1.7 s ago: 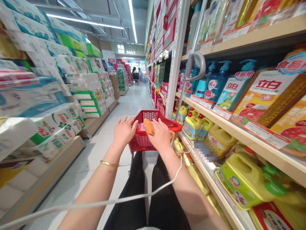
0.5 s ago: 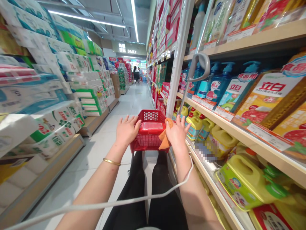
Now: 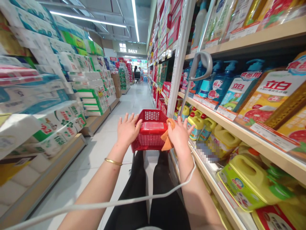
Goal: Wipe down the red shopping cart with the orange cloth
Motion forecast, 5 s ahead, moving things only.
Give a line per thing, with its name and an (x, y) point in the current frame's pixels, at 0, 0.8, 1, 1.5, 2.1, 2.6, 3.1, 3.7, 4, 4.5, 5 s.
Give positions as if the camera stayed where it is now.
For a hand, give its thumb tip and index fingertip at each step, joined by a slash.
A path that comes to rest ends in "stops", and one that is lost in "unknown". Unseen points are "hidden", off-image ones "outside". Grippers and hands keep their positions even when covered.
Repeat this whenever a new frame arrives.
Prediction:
orange cloth: (167, 135) (151, 132) (171, 134) (168, 133) (158, 128) (158, 129) (156, 129) (150, 131) (162, 133) (165, 134) (168, 138)
left hand: (140, 121)/(138, 115) (139, 121)/(137, 115) (140, 121)/(138, 116) (140, 121)/(138, 116) (139, 120)/(138, 117) (138, 120)/(137, 117) (138, 120)/(137, 116) (138, 121)/(136, 115) (138, 122)/(137, 116) (141, 124)/(140, 117) (141, 132)/(141, 121)
right hand: (166, 123)/(168, 119) (151, 126)/(152, 119) (170, 124)/(171, 119) (166, 124)/(168, 118) (156, 126)/(158, 119) (156, 127)/(157, 120) (155, 127)/(155, 120) (151, 128)/(151, 121) (160, 126)/(160, 121) (166, 126)/(165, 123) (169, 132)/(168, 127)

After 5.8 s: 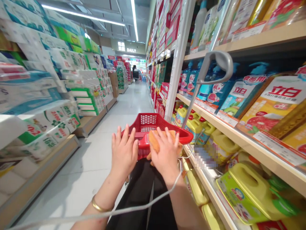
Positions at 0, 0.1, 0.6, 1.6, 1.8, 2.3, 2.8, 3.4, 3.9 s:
orange cloth: (154, 143) (148, 145) (151, 146) (161, 146) (175, 139) (167, 142) (165, 136) stops
left hand: (136, 141)/(136, 127) (136, 142)/(136, 128) (136, 142)/(137, 128) (138, 142)/(138, 130) (138, 142)/(138, 130) (136, 138)/(137, 127) (137, 132)/(138, 123) stops
right hand: (155, 143)/(155, 131) (150, 145)/(149, 133) (153, 146)/(152, 134) (160, 142)/(161, 132) (170, 137)/(172, 130) (168, 132)/(169, 127) (166, 126)/(166, 126) (161, 127)/(161, 122) (162, 128)/(163, 121)

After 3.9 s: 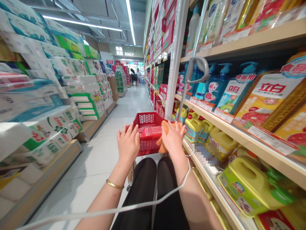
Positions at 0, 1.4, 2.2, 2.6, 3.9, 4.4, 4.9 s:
orange cloth: (164, 135) (154, 135) (167, 136) (164, 138) (161, 141) (167, 136) (169, 135)
right hand: (162, 128)/(163, 122) (154, 134)/(154, 127) (166, 128)/(167, 123) (164, 127)/(163, 123) (159, 131)/(159, 125) (166, 127)/(165, 124) (166, 129)/(166, 123)

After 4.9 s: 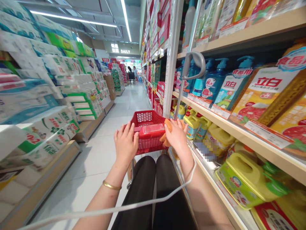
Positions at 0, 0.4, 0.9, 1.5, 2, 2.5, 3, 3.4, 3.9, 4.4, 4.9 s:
orange cloth: (166, 132) (166, 134) (162, 134) (145, 137) (154, 139) (160, 135) (153, 133) (150, 136) (163, 133) (152, 129) (148, 130)
right hand: (163, 126)/(163, 121) (164, 125)/(165, 120) (159, 125)/(160, 121) (146, 134)/(146, 125) (155, 128)/(156, 122) (159, 126)/(160, 121) (145, 133)/(153, 119) (146, 133)/(145, 123) (165, 111)/(156, 115) (146, 129)/(150, 120) (140, 131)/(146, 117)

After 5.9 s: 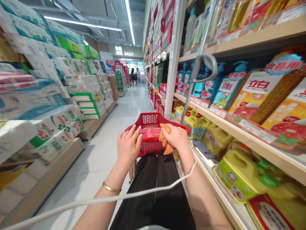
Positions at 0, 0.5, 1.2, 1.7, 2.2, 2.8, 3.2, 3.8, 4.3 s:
orange cloth: (165, 138) (150, 138) (175, 139) (173, 138) (173, 137) (164, 132) (172, 139) (161, 133) (159, 133)
right hand: (164, 128)/(165, 126) (154, 133)/(150, 126) (171, 125)/(170, 123) (169, 126)/(170, 122) (170, 126)/(176, 119) (161, 128)/(161, 123) (170, 127)/(170, 122) (159, 129)/(159, 124) (158, 130)/(157, 124)

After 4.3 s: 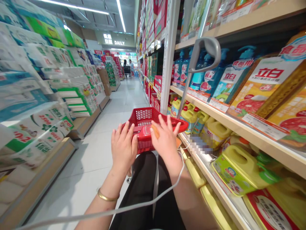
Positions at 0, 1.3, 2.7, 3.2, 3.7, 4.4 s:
orange cloth: (155, 132) (168, 143) (166, 144) (165, 143) (167, 144) (157, 134)
right hand: (154, 129)/(153, 122) (167, 125)/(165, 120) (164, 125)/(164, 119) (164, 124)/(163, 119) (168, 123)/(166, 119) (157, 129)/(155, 122)

